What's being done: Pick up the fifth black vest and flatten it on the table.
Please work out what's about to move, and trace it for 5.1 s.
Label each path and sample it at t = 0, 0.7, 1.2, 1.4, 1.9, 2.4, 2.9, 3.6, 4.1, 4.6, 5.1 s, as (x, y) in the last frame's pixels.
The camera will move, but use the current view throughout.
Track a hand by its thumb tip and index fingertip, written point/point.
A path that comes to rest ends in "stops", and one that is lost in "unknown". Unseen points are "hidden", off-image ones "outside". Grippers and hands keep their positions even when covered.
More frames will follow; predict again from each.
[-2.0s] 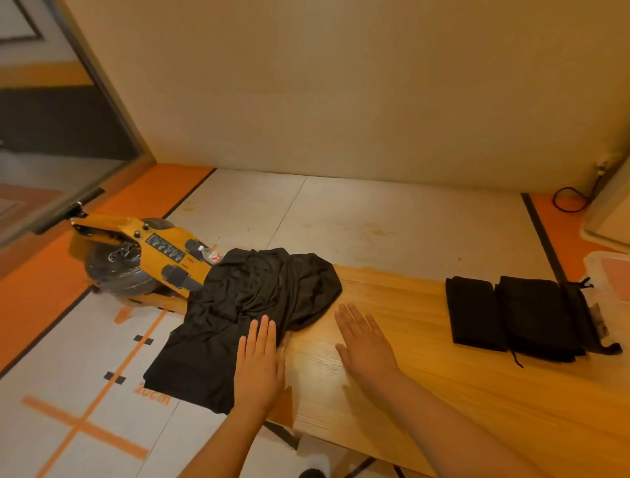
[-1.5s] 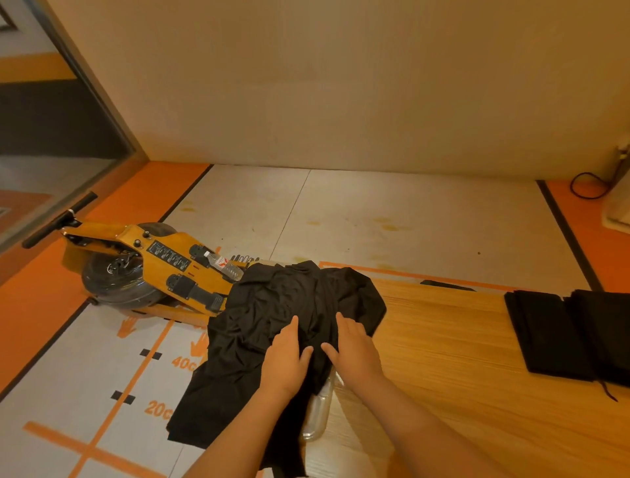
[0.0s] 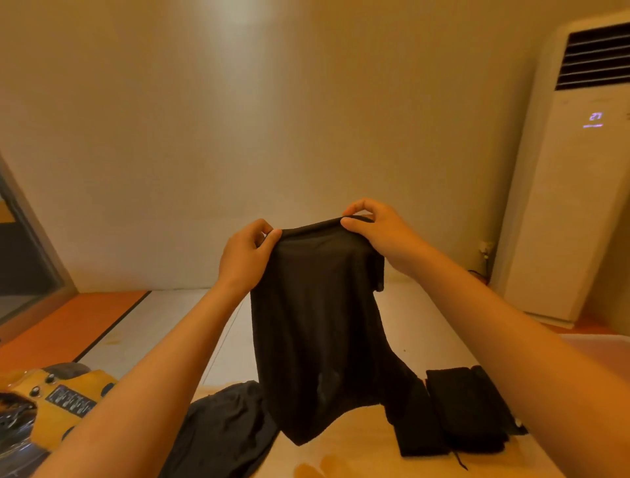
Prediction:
black V-neck vest: (320, 325) (354, 302) (302, 288) (308, 292) (325, 317) (328, 315) (323, 313) (350, 317) (365, 330) (338, 318) (340, 306)
left hand: (277, 228)/(275, 239) (320, 216)/(321, 223) (311, 211)/(305, 216) (291, 243)/(286, 245) (330, 241)/(327, 239) (304, 217)/(305, 216) (303, 213)/(307, 210) (336, 295)/(331, 310) (311, 292)/(315, 284) (266, 225)/(269, 213) (255, 222)/(256, 224)
right hand: (339, 216)/(339, 214) (346, 188)/(344, 184) (339, 203)/(350, 217) (363, 190)/(373, 213) (318, 242)/(317, 246) (320, 233)/(315, 234) (303, 208)/(301, 216) (345, 186)/(338, 195) (375, 213)/(369, 217) (404, 191)/(399, 196) (413, 173)/(407, 175)

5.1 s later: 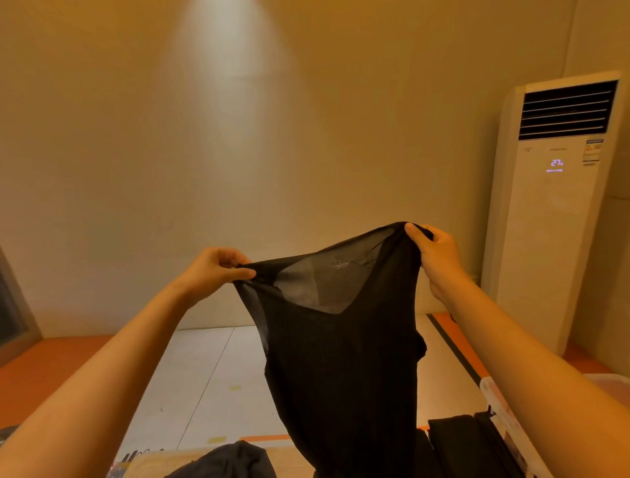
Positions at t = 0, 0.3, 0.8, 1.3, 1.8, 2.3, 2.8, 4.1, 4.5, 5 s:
black V-neck vest: (343, 360) (329, 346) (330, 314) (365, 345) (384, 383) (434, 441) (369, 443) outside outside outside
left hand: (252, 272)/(254, 273) (244, 228)/(246, 236) (233, 156)/(237, 156) (239, 196)/(244, 202) (236, 205)/(245, 212) (206, 225)/(224, 229) (252, 288)/(258, 295) outside outside outside
right hand: (408, 223)/(401, 225) (398, 212)/(392, 214) (424, 154)/(416, 156) (431, 167)/(424, 171) (459, 185)/(453, 188) (521, 176)/(522, 183) (428, 266)/(423, 271) outside/(379, 476) outside outside

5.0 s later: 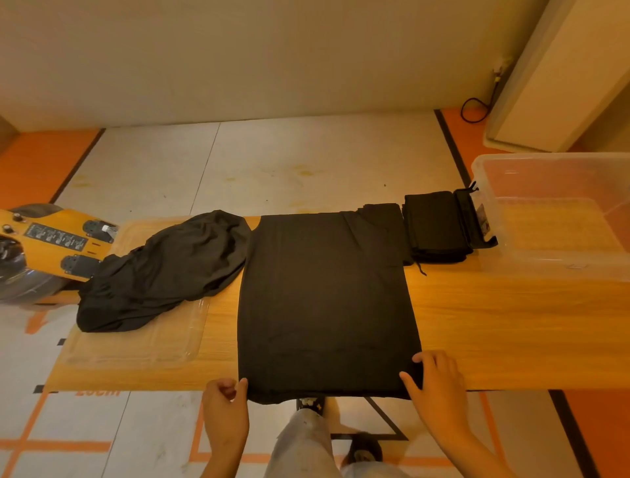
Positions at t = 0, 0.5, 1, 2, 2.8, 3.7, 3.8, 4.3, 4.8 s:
black V-neck vest: (325, 306) (328, 317) (325, 322) (323, 321) (276, 158) (260, 140) (260, 185) (269, 211) (270, 279)
left hand: (240, 380)/(233, 386) (264, 385)/(260, 393) (236, 392)/(244, 392) (190, 361)/(201, 372) (103, 97)/(124, 100) (54, 109)/(65, 104) (82, 169)/(90, 145) (87, 206)/(100, 197) (45, 264)/(67, 263)
right hand: (400, 382)/(412, 368) (408, 362)/(411, 357) (412, 375)/(408, 372) (437, 359)/(435, 353) (420, 66)/(420, 71) (431, 79)/(429, 73) (420, 126)/(409, 123) (434, 153)/(420, 159) (496, 201)/(464, 197)

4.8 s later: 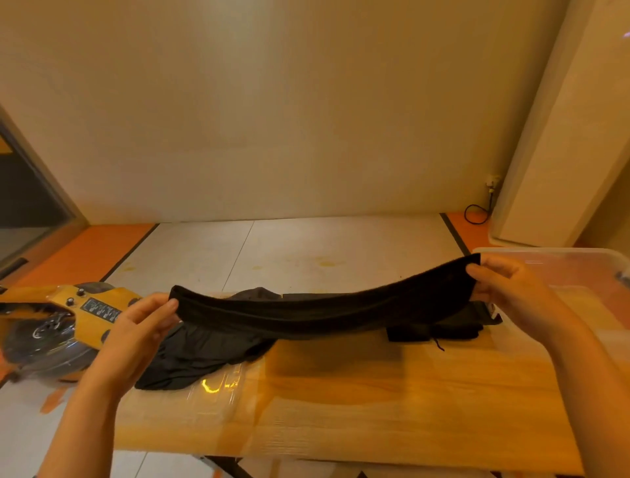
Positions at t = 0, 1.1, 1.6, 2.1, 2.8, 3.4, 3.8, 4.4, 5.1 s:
black V-neck vest: (325, 315) (341, 407) (333, 362) (328, 355) (326, 359) (327, 362) (327, 362) (329, 359) (337, 388)
crumpled black clothing: (202, 352) (202, 352) (202, 352) (202, 352) (201, 329) (193, 312) (192, 329) (196, 334) (196, 334)
left hand: (181, 302)/(189, 304) (211, 377)/(215, 380) (244, 305)/(245, 307) (260, 305)/(250, 297) (238, 340)/(232, 318) (172, 309)/(166, 296) (222, 353)/(207, 333) (291, 413)/(283, 378) outside/(276, 417)
right hand: (463, 265)/(447, 265) (472, 371)/(445, 363) (411, 290)/(412, 304) (376, 292)/(383, 281) (338, 365)/(341, 338) (338, 365)/(341, 339) (340, 364)/(341, 340) (353, 399)/(361, 364) outside/(378, 408)

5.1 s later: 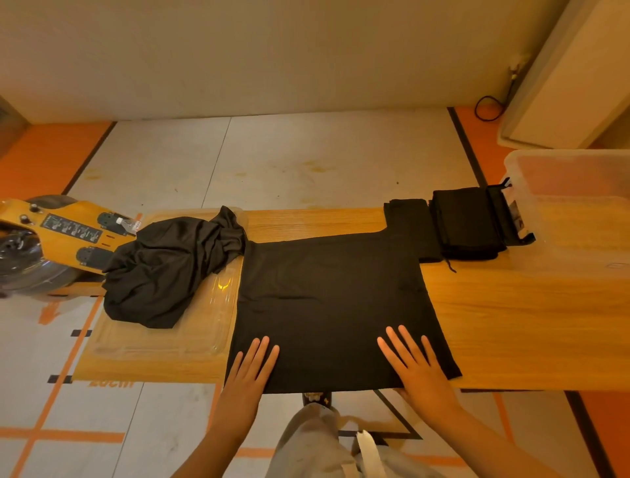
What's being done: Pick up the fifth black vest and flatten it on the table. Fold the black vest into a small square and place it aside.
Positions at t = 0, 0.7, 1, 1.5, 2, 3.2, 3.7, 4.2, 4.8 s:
black V-neck vest: (337, 313) (338, 310) (333, 286) (253, 182) (274, 215) (324, 292) (324, 292) (325, 294) (324, 302)
left hand: (241, 405)/(273, 344) (244, 365)/(263, 343) (221, 281)/(226, 282) (94, 108)/(109, 102) (291, 76)/(290, 61) (287, 328)/(276, 297) (287, 357)/(280, 324) (294, 404)/(291, 345) (254, 415)/(278, 368)
right hand: (400, 420)/(381, 333) (413, 361)/(396, 330) (421, 285)/(412, 286) (322, 144)/(323, 170) (356, 239)/(338, 243) (332, 344)/(344, 314) (339, 344)/(346, 325) (330, 388)/(345, 340) (372, 435)/(349, 373)

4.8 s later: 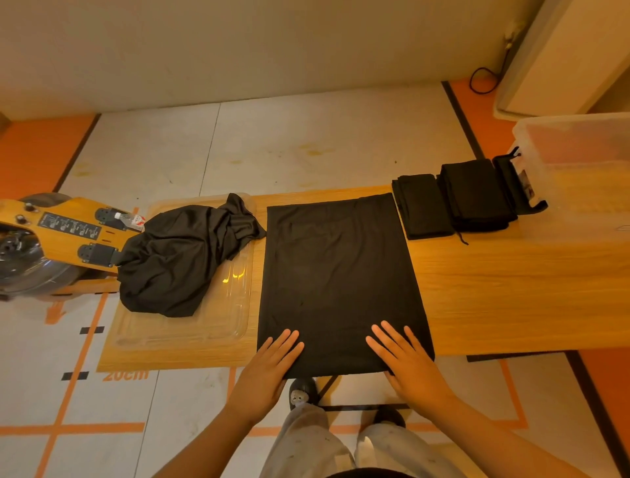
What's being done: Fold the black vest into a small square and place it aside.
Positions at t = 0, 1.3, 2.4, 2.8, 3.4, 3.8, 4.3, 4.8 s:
black V-neck vest: (340, 281) (344, 279) (334, 263) (330, 257) (331, 263) (327, 269) (331, 283) (337, 281)
left hand: (281, 393)/(300, 347) (311, 301)/(299, 276) (302, 216)/(294, 200) (317, 240)/(307, 215) (290, 306)/(281, 280) (322, 358)/(296, 313) (263, 396)/(290, 341) (265, 356)/(281, 350)
right hand: (395, 403)/(369, 347) (375, 304)/(375, 292) (359, 210)/(369, 189) (342, 231)/(349, 208) (371, 288)/(378, 265) (355, 356)/(361, 312) (420, 387)/(376, 329) (419, 341)/(404, 329)

